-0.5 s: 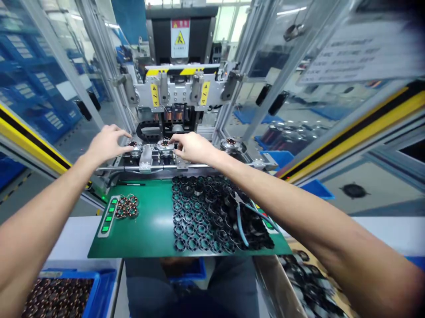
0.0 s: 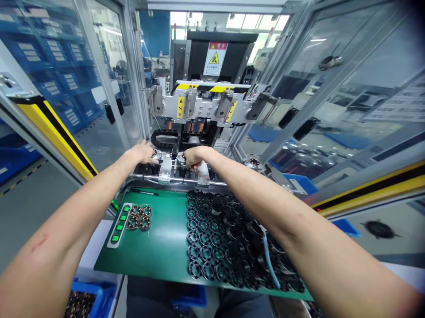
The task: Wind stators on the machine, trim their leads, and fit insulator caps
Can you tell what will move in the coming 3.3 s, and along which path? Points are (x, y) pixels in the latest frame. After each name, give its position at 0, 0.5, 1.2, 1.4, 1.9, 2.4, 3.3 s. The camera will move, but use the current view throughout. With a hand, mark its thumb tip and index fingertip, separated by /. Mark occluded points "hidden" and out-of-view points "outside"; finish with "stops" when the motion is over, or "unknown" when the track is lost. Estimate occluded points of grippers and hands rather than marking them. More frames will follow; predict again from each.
copper-wound stator: (153, 155) (149, 147) (125, 241) hidden hidden hidden hidden
copper-wound stator: (183, 158) (183, 155) (140, 244) hidden hidden hidden hidden
copper-wound stator: (222, 159) (222, 159) (222, 159) (222, 159) (222, 157) (222, 158) (164, 250)
left hand: (158, 163)/(152, 157) (152, 157)/(148, 158) (125, 249)/(129, 239) (151, 227)/(153, 211) (225, 165)/(219, 156) (223, 167)/(217, 159) (172, 260)/(156, 269)
right hand: (181, 173)/(184, 169) (181, 171)/(184, 167) (160, 239)/(155, 226) (214, 183)/(210, 178) (256, 172)/(256, 166) (254, 172)/(255, 169) unknown

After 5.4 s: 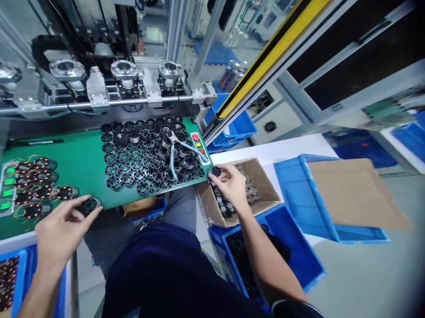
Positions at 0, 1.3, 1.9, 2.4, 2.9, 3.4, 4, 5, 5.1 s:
unwound black stator core: (88, 206) (105, 208) (110, 46) (120, 63) (128, 75) (125, 72) stops
unwound black stator core: (216, 171) (216, 170) (171, 48) (169, 61) (164, 74) (171, 70) stops
unwound black stator core: hidden hidden hidden hidden hidden hidden (93, 205) (111, 200) (107, 196)
unwound black stator core: hidden hidden hidden hidden hidden hidden (128, 206) (223, 170) (228, 171)
left hand: (98, 206)/(87, 198) (111, 209)/(105, 201) (119, 60)/(113, 37) (122, 75)/(122, 62) (126, 87)/(125, 64) (111, 165)/(108, 159) (98, 212)/(85, 207) (119, 201)/(110, 192) (114, 201)/(103, 190)
right hand: (211, 173)/(218, 169) (213, 170)/(216, 166) (172, 60)/(167, 44) (172, 72)/(163, 62) (168, 84)/(160, 62) (132, 157)/(129, 153) (124, 220)/(127, 199) (215, 173)/(224, 167) (220, 172)/(230, 165)

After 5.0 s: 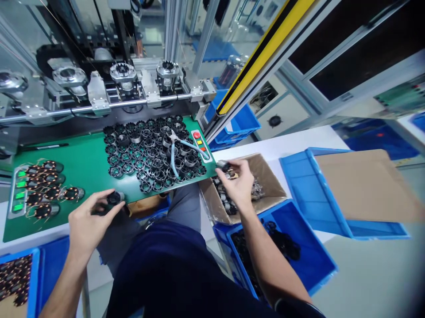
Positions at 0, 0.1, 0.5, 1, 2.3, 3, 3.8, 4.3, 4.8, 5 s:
copper-wound stator: (72, 193) (72, 193) (72, 193) (72, 193) (72, 193) (72, 193) (72, 193) (72, 193) (70, 201) (77, 210)
unwound black stator core: (115, 199) (111, 196) (109, 193) (119, 196) outside outside outside stops
unwound black stator core: (224, 166) (229, 166) (230, 164) (216, 169) (73, 76) (77, 78) (69, 86) (69, 80) stops
left hand: (122, 200)/(113, 191) (118, 200)/(107, 190) (116, 199)/(103, 181) (124, 197)/(118, 191) (11, 90)/(11, 78) (7, 92)/(10, 80) (16, 104)/(5, 82) outside (73, 205)/(74, 206) (82, 219)/(68, 216)
right hand: (216, 169)/(225, 163) (221, 168)/(231, 161) (223, 168)/(231, 157) (212, 169)/(217, 164) (75, 91)/(63, 75) (75, 92)/(70, 78) (75, 105)/(61, 78) (109, 91)/(106, 72) (177, 90)/(166, 71) (212, 153)/(212, 148)

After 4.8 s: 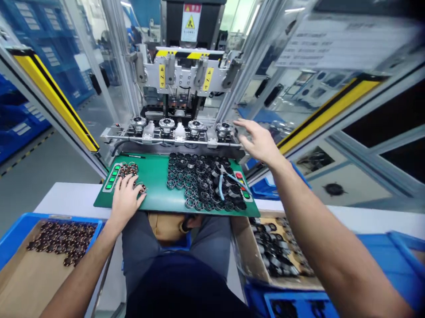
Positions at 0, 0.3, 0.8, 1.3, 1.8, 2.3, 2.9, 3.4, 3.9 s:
copper-wound stator: (141, 189) (154, 193) (176, 245) (194, 241) (195, 236) (190, 243) (189, 243) (182, 246) (179, 240)
left hand: (144, 192)/(144, 193) (158, 200)/(151, 194) (177, 252)/(173, 227) unknown
right hand: (238, 138)/(232, 127) (258, 189)/(258, 186) (253, 214)/(251, 207) (193, 243)/(193, 230) (193, 242)/(196, 227) (188, 247)/(189, 231) (187, 248)/(190, 228) (194, 232)/(197, 236) (187, 244)/(187, 242)

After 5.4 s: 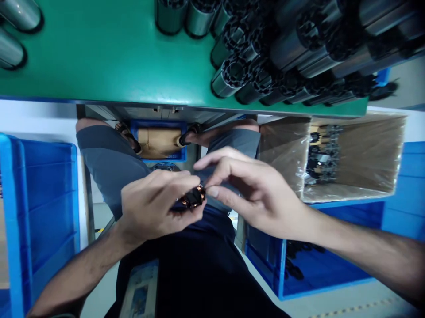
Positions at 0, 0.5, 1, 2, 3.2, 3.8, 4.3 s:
copper-wound stator: (8, 49) (8, 49) (8, 49) (8, 49) (196, 172) (200, 166) (194, 190)
copper-wound stator: (191, 197) (208, 193) (202, 192) (159, 155) (151, 33) stops
left hand: (194, 197)/(198, 190) (206, 205)/(217, 203) (199, 198)/(212, 198) (166, 161)/(166, 157) (171, 189)/(184, 190) (185, 171)/(182, 173) (189, 181)/(188, 186)
right hand: (203, 190)/(207, 195) (213, 217)/(224, 217) (223, 209)/(231, 214) (228, 182)/(232, 166) (183, 184)/(181, 151) (189, 184)/(192, 146) (189, 209)/(181, 162)

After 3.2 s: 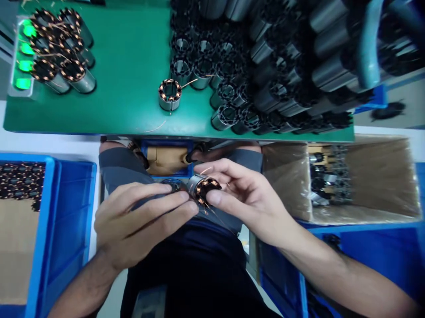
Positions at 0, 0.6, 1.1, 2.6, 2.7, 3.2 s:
copper-wound stator: (205, 190) (208, 184) (203, 206) (188, 201) (190, 202) (200, 204)
left hand: (183, 204)/(195, 205) (195, 189)/(194, 190) (199, 197)/(198, 202) (212, 196)/(197, 188) (212, 197)/(199, 189) (201, 185)/(213, 215)
right hand: (194, 200)/(193, 173) (200, 199)/(202, 169) (198, 223)/(192, 181) (200, 196)/(198, 181) (198, 197)/(195, 184) (214, 215)/(217, 215)

